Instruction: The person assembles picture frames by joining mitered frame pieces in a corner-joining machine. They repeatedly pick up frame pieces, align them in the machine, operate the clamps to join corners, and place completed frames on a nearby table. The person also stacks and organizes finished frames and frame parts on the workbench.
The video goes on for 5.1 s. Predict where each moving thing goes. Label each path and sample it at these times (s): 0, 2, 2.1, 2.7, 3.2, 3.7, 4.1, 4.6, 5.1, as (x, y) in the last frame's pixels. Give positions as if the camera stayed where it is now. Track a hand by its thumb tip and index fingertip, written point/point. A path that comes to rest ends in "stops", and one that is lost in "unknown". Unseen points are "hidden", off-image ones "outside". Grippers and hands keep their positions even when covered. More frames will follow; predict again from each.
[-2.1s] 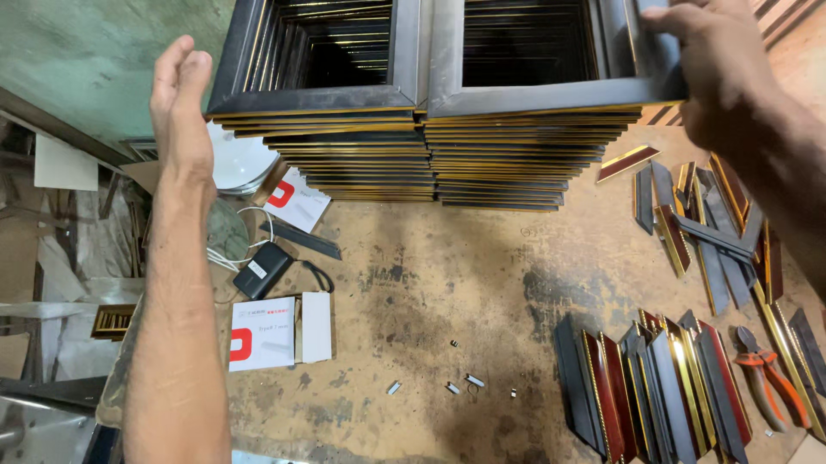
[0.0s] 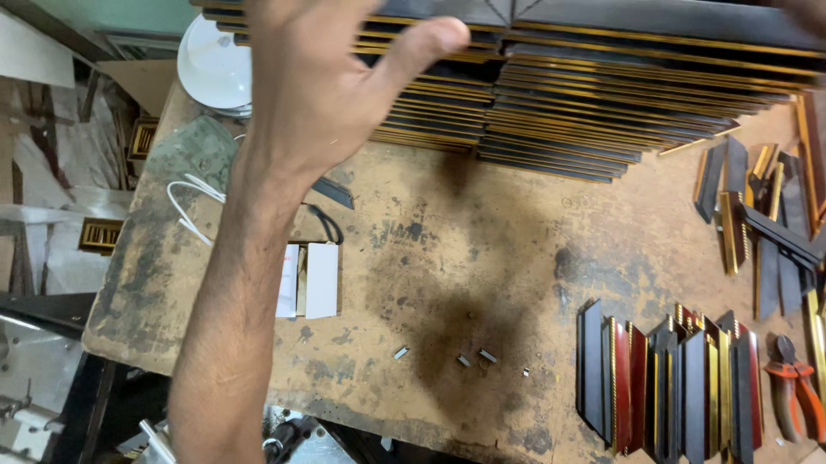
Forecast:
stack of black and gold frames: (607, 84) (607, 84) (607, 84) (607, 84) (607, 84) (607, 84) (607, 84) (607, 84) (637, 143)
dark glue bottle with nozzle: hidden (302, 47) (313, 43) (232, 105) (174, 188) (165, 199) stops
large white round lamp: (217, 64) (217, 64) (217, 64) (217, 64) (217, 64) (217, 64) (212, 46) (182, 63) (172, 57)
left hand: (415, 54)/(394, 8) (333, 53)/(309, 10) (348, 45)/(326, 4) (244, 103)/(224, 98) (160, 189)/(148, 183) (246, 130)/(239, 115) (324, 55)/(309, 19) (296, 67)/(281, 40) (297, 53)/(295, 48)
right hand: (565, 86)/(600, 42) (557, 297)/(541, 298) (558, 294)/(540, 299) (547, 300)/(544, 301) (540, 301)/(534, 303) (537, 308)/(529, 310) (537, 275)/(530, 275) (569, 258)/(562, 251) (666, 170)/(658, 168)

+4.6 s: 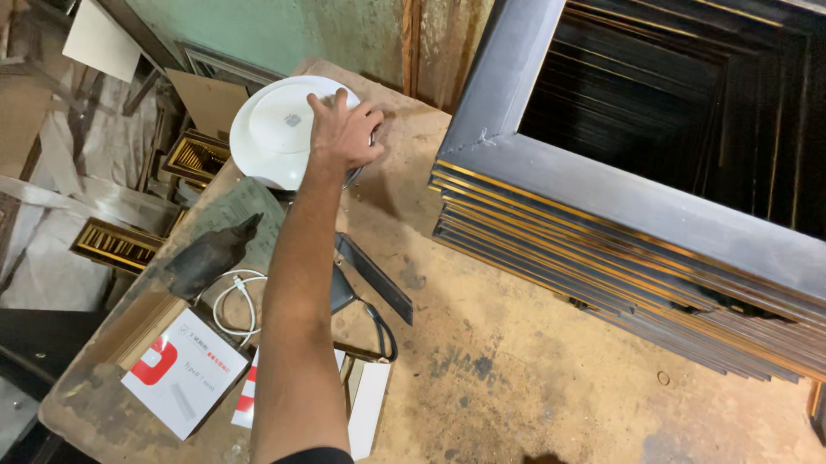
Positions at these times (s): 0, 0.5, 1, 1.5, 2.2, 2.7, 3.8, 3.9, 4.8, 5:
stack of black and gold frames: (632, 168) (632, 168) (621, 188) (533, 154) (385, 117) (357, 100) (344, 101) (344, 104) (419, 145) (419, 145)
stack of black and gold frames: (736, 342) (779, 349) (813, 332) outside (704, 221) (663, 215) (631, 205) (635, 200) (565, 214) (565, 214)
large white round lamp: (290, 131) (290, 139) (284, 165) stops
left hand: (385, 144)/(378, 116) (392, 132)/(390, 126) (433, 216)/(435, 219) (438, 177)/(440, 179) (361, 170)/(353, 165) (340, 166)/(330, 157) (326, 130)/(345, 138) (307, 111)/(322, 116) outside outside
right hand: (645, 434)/(633, 419) (779, 370)/(761, 359) (773, 298)/(747, 291) (770, 299)/(737, 286) (692, 268)/(658, 257) (679, 266)/(644, 253) (668, 248)/(630, 232) (692, 256)/(654, 232) outside outside

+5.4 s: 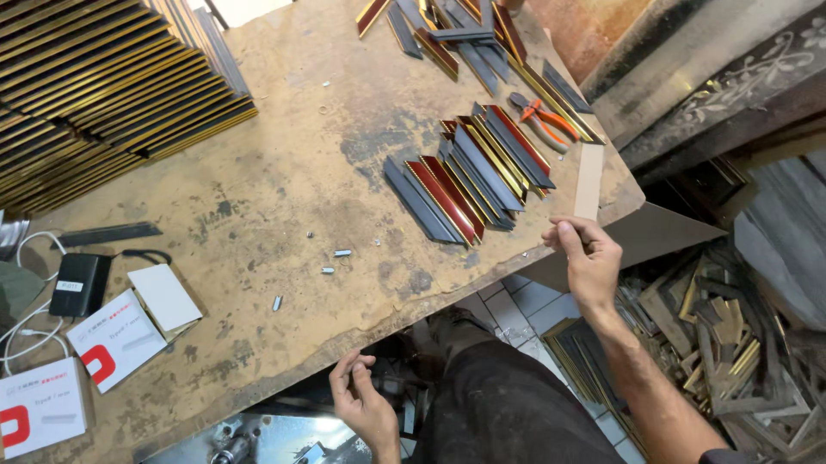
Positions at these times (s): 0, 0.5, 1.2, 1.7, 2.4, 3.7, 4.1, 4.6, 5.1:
L-shaped joined frame corner: (475, 32) (475, 32) (472, 63) (337, 69) (326, 83) stops
bundle of long red and gold moulding strips: (514, 45) (514, 45) (494, 42) (488, 44) (471, 23) (438, 53) (448, 13) (384, 31) (353, 80)
left hand: (358, 365)/(356, 353) (363, 174)/(361, 165) (447, 68)/(445, 58) (332, 93)/(336, 96) (395, 63)/(392, 68) (426, 79)/(377, 65) (391, 90)/(375, 87) (403, 50)/(389, 54) (357, 80)/(353, 70)
right hand: (562, 222)/(553, 217) (519, 89)/(527, 82) (514, 100)/(522, 84) (505, 71)/(515, 57) (452, 41)/(467, 11) (429, 81)/(439, 48) (443, 40)/(439, 4) (408, 82)/(390, 11) (461, 120)/(449, 62)

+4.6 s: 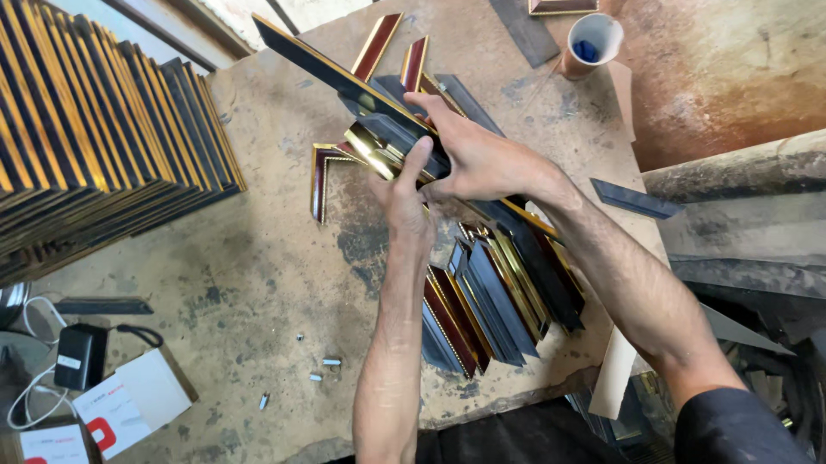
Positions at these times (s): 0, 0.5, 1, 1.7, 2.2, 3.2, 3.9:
bundle of long red and gold moulding strips: (400, 122) (357, 181) (341, 217) (401, 236) (378, 300) (358, 308) (367, 320)
left hand: (425, 144)/(409, 129) (361, 184)/(361, 156) (294, 218)/(275, 166) (387, 256)/(390, 215) (342, 318)/(342, 262) (366, 331)/(348, 290) (344, 325)/(337, 287)
right hand: (424, 195)/(410, 97) (484, 258)/(481, 178) (543, 281)/(537, 260) (532, 307)/(524, 274) (476, 337)/(474, 280) (455, 361)/(444, 307) (478, 323)/(461, 274)

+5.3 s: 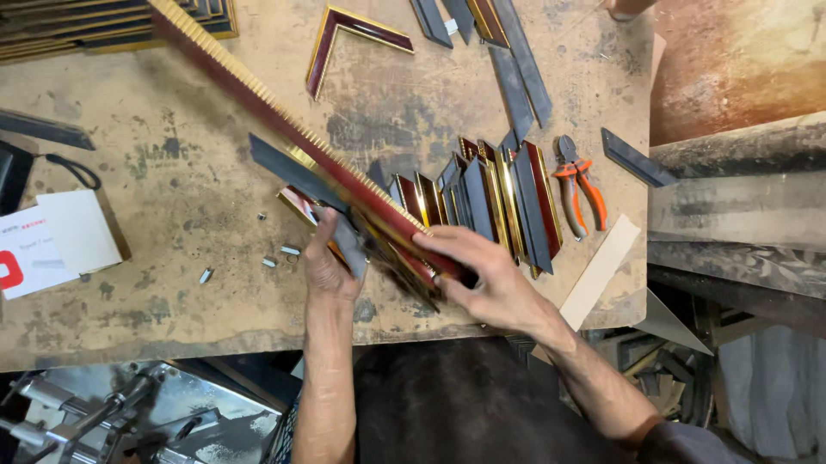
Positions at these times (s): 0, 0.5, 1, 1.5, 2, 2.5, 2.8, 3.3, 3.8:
bundle of long red and gold moulding strips: (348, 200) (257, 204) (143, 250) (178, 258) (230, 234) (243, 239) (252, 236) (262, 243) (248, 245)
grey-backed mitered strip: hidden (392, 306) (345, 269) (332, 280) (418, 68) (407, 75) stops
bunch of short grey and red mitered offcuts: (458, 19) (458, 19) (458, 19) (458, 19) (458, 19) outside outside outside hidden
left hand: (329, 212)/(337, 185) (333, 217)/(288, 178) (213, 245)/(187, 216) (278, 285)/(262, 278) (305, 259)/(286, 237) (309, 255)/(287, 241) (313, 254)/(293, 241) (317, 256)/(297, 246) (317, 264)/(295, 251)
right hand: (443, 281)/(416, 234) (381, 296)/(382, 213) (383, 271)/(393, 241) (375, 326)/(359, 277) (454, 95)/(454, 78) (421, 28)/outside outside outside unknown

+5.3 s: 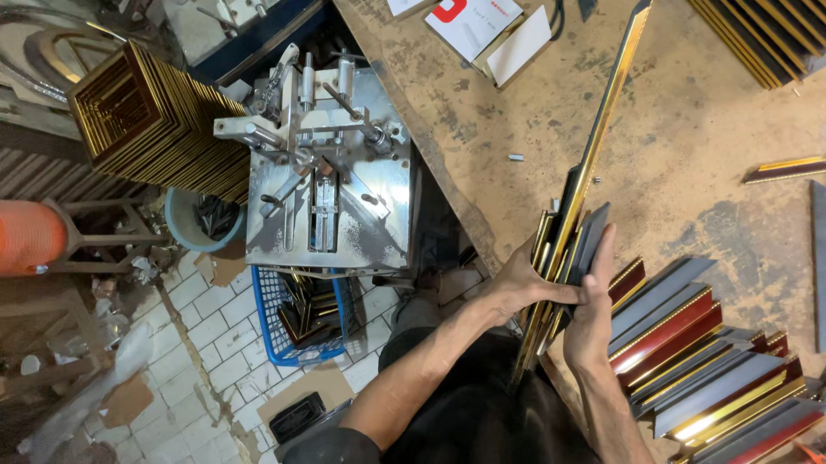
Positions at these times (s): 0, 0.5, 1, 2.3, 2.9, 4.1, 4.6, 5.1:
bundle of long red and gold moulding strips: (568, 226) (538, 250) (564, 273) (455, 429) (430, 457) (505, 435) (515, 445) (515, 445)
bunch of short grey and red mitered offcuts: (589, 245) (557, 262) (591, 290) outside outside (497, 425) (507, 439) hidden
left hand: (580, 301)/(575, 241) (555, 307)/(552, 260) (582, 337)/(585, 268) outside/(414, 461) (381, 447)/(407, 408) unknown
right hand: (594, 277)/(613, 230) (561, 283)/(591, 250) (562, 333)/(611, 283) outside (391, 449)/(425, 463) (519, 429)/(497, 435) (509, 431)/(506, 433) (401, 453)/(409, 446)

